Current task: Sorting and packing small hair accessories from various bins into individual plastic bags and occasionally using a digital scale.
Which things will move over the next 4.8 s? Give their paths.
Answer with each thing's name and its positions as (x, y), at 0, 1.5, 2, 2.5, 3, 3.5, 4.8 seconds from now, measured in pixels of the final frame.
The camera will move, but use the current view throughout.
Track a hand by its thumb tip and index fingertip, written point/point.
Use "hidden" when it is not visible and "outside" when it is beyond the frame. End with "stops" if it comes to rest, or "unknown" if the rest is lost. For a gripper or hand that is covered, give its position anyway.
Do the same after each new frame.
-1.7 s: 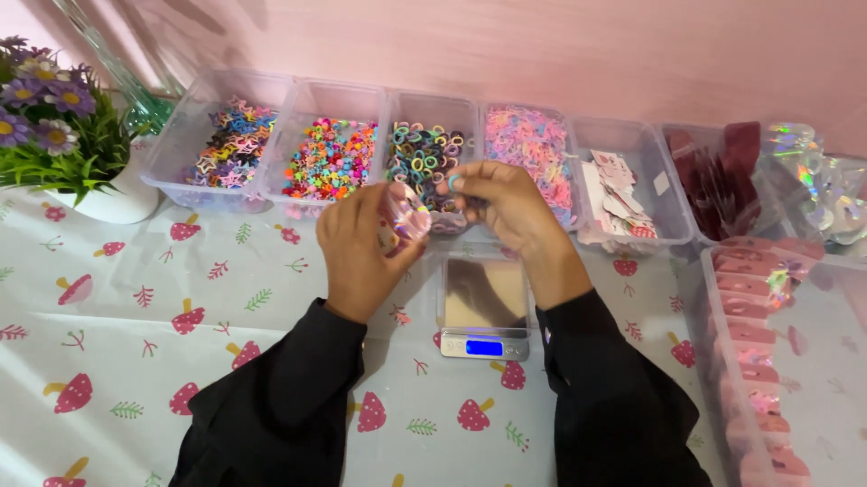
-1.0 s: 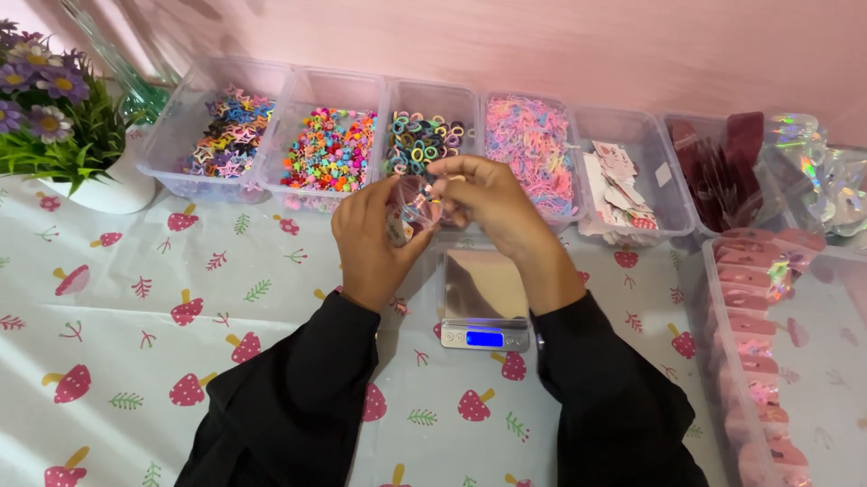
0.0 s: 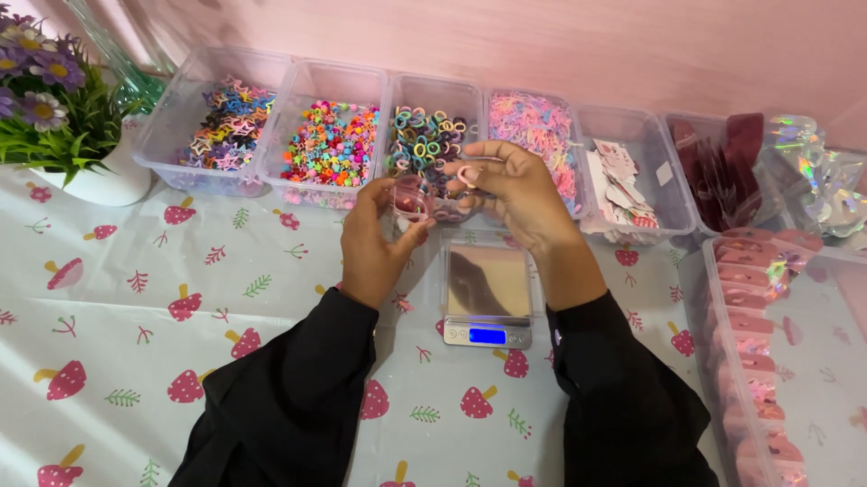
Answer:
pink holographic pouch with hair ties: (409, 207) (415, 214) (416, 213) (409, 207) (415, 214) (405, 210) (362, 189)
pale pink hair tie: (467, 176) (423, 190) hidden hidden hidden hidden hidden
left hand: (432, 220)/(389, 174) (441, 230)/(407, 182) (440, 229)/(404, 179) (435, 223)/(393, 171) (440, 229)/(399, 177) (433, 223)/(394, 175) (392, 199)/(339, 162)
right hand: (465, 174)/(465, 151) (422, 191)/(416, 184) (431, 184)/(422, 176) (494, 240)/(501, 235) (495, 256)/(499, 254) (420, 190)/(417, 179) (444, 124)/(444, 126)

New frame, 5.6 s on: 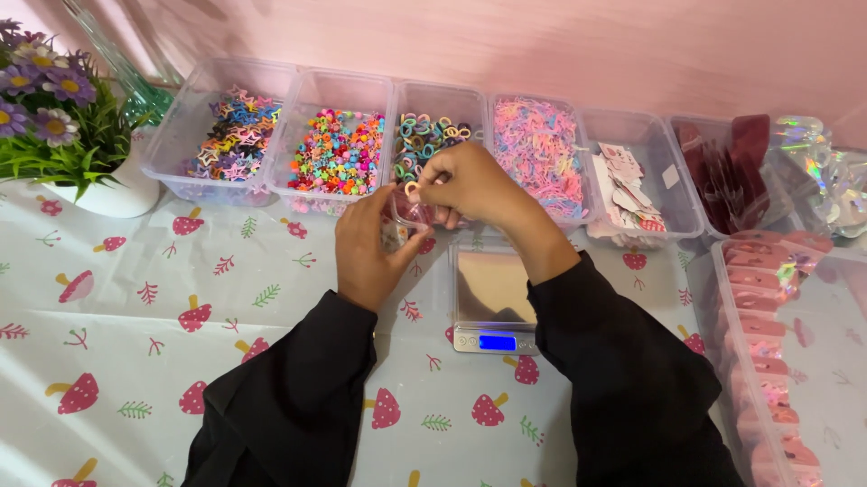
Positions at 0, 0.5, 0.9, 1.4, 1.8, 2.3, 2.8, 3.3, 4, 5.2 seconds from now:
pink holographic pouch with hair ties: (405, 216) (402, 215) (401, 212) (394, 211) (348, 185) (372, 180) (380, 188) (380, 187) (385, 192) (414, 211)
small bunch of yellow and peach hair ties: (412, 191) (414, 191) (401, 217) (399, 214) (352, 194) (368, 192) (376, 197) (375, 198) (380, 203) (409, 230)
left hand: (431, 230)/(392, 183) (425, 226)/(386, 182) (423, 225)/(382, 182) (417, 223)/(375, 182) (376, 194)/(331, 160) (398, 203)/(348, 150) (402, 207)/(357, 156) (405, 213)/(357, 159) (412, 216)/(364, 161) (431, 226)/(398, 180)
right hand: (418, 198)/(418, 196) (418, 192)/(423, 189) (417, 176)/(415, 175) (405, 189)/(386, 170) (445, 170)/(436, 163) (429, 172)/(429, 173) (442, 170)/(441, 172) (434, 186)/(440, 185) (436, 202)/(438, 194) (432, 187)/(427, 177)

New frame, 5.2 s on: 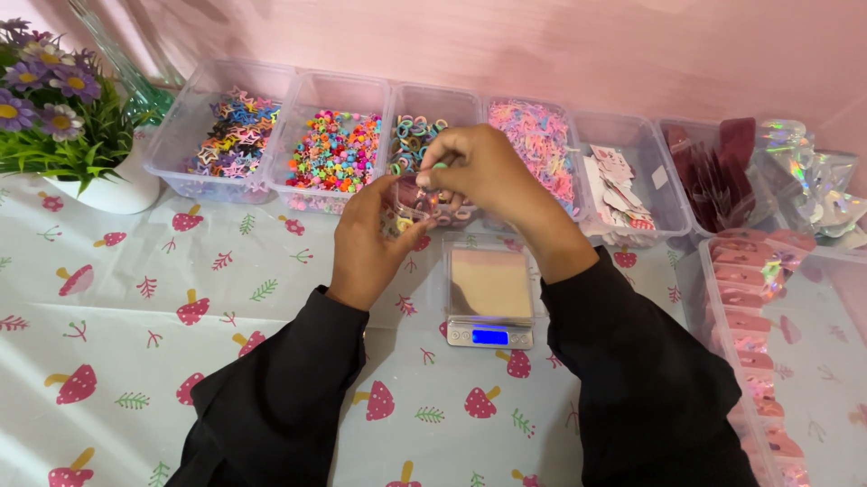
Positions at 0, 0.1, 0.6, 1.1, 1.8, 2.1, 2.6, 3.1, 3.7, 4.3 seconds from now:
pink holographic pouch with hair ties: (408, 206) (408, 204) (406, 197) (409, 199) (499, 220) (491, 231) (490, 235) stops
small bunch of yellow and peach hair ties: (404, 225) (402, 221) (398, 217) (410, 216) (508, 230) (495, 238) (495, 242) (494, 246) (492, 244) (504, 242)
left hand: (425, 221)/(393, 176) (423, 216)/(390, 172) (426, 214)/(385, 169) (445, 220)/(387, 169) (509, 209)/(504, 198) (496, 212)/(497, 202) (493, 216)/(497, 212) (490, 218)/(494, 215) (487, 219)/(490, 212) (489, 214)/(496, 218)
right hand: (426, 182)/(420, 173) (423, 180)/(419, 168) (434, 156)/(429, 145) (428, 217)/(425, 188) (520, 208)/(516, 198) (502, 215)/(501, 207) (500, 217)/(500, 214) (498, 217)/(501, 216) (501, 215)/(501, 213) (522, 220)/(516, 213)

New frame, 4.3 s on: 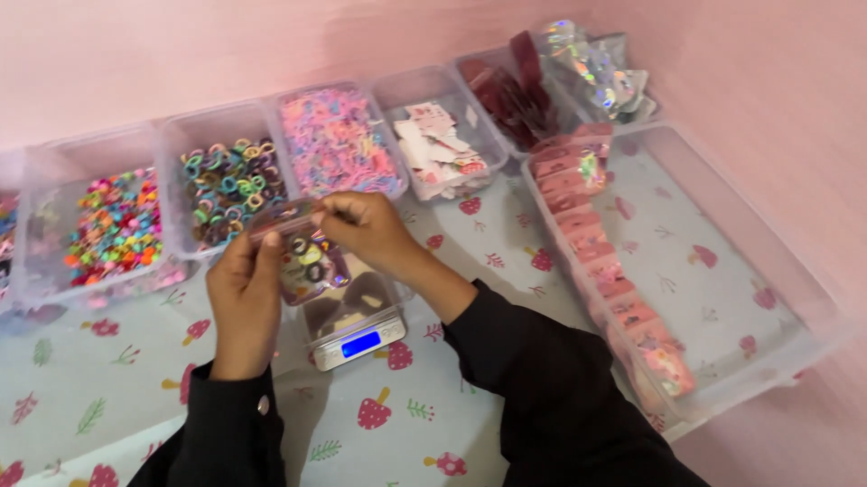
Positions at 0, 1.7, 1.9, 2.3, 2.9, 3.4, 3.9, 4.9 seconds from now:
pink holographic pouch with hair ties: (303, 253) (591, 178) (583, 172) (591, 180) (595, 168) (590, 179) stops
small bunch of yellow and peach hair ties: (310, 253) (584, 181) (573, 173) (582, 187) (590, 173) hidden hidden hidden
left hand: (275, 234)/(287, 234) (170, 280)/(173, 269) (185, 286)/(190, 270) (202, 289)/(210, 279) (234, 286)/(244, 282) stops
right hand: (321, 223)/(311, 219) (600, 169)/(590, 152) (593, 162)/(586, 142) (591, 158)/(597, 147) (605, 150)/(601, 139) (599, 154)/(605, 119) (605, 152)/(622, 117) (509, 113)/(492, 110)

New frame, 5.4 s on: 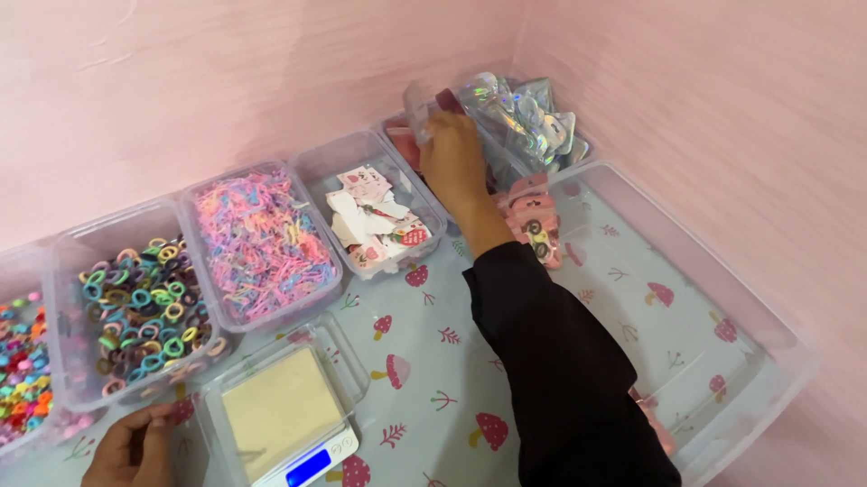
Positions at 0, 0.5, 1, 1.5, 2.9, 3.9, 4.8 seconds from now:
pink holographic pouch: (417, 115) (202, 298) (119, 300) (86, 293) (176, 340) (143, 356) (157, 366)
left hand: (159, 418)/(170, 409) (139, 407)/(127, 387) (88, 341)/(83, 326) (138, 338)/(112, 336) (218, 373)/(129, 320) (196, 362)/(88, 335) (210, 366)/(112, 336)
right hand: (433, 138)/(423, 129) (233, 277)/(202, 244) (149, 289)/(143, 269) (146, 314)/(127, 260) (170, 333)/(152, 329) (224, 292)/(203, 271) (367, 233)/(360, 211)

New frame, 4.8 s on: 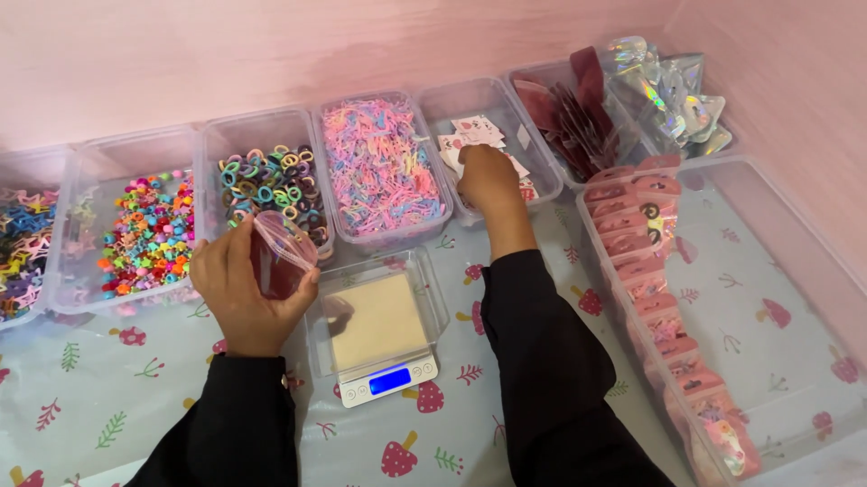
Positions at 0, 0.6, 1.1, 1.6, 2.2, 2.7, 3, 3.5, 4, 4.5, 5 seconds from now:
pink holographic pouch: (282, 254) (283, 255) (281, 257) (287, 252) (290, 247) (302, 258) (307, 263) (289, 261) (274, 253) (263, 236) (137, 290)
white floral thank-you card: hidden hidden (479, 148) (472, 149) (397, 151) (330, 200) (312, 218) (286, 238) (275, 253) hidden hidden
left hand: (323, 267)/(251, 218) (322, 268)/(249, 221) (321, 267)/(245, 223) (329, 267)/(255, 216) (329, 267)/(251, 206) (337, 276)/(274, 213) (336, 274)/(274, 213) (325, 264)/(253, 206) (309, 264)/(245, 205) (290, 258)/(218, 199) (186, 287)/(75, 261)
right hand: (465, 184)/(462, 162) (465, 173)/(460, 165) (496, 153)/(499, 122) (490, 151)/(493, 140) (410, 154)/(415, 144) (331, 215)/(333, 184) (320, 215)/(316, 187) (301, 230)/(290, 219) (291, 247)/(282, 224) (293, 239)/(281, 212) (289, 214)/(276, 193)

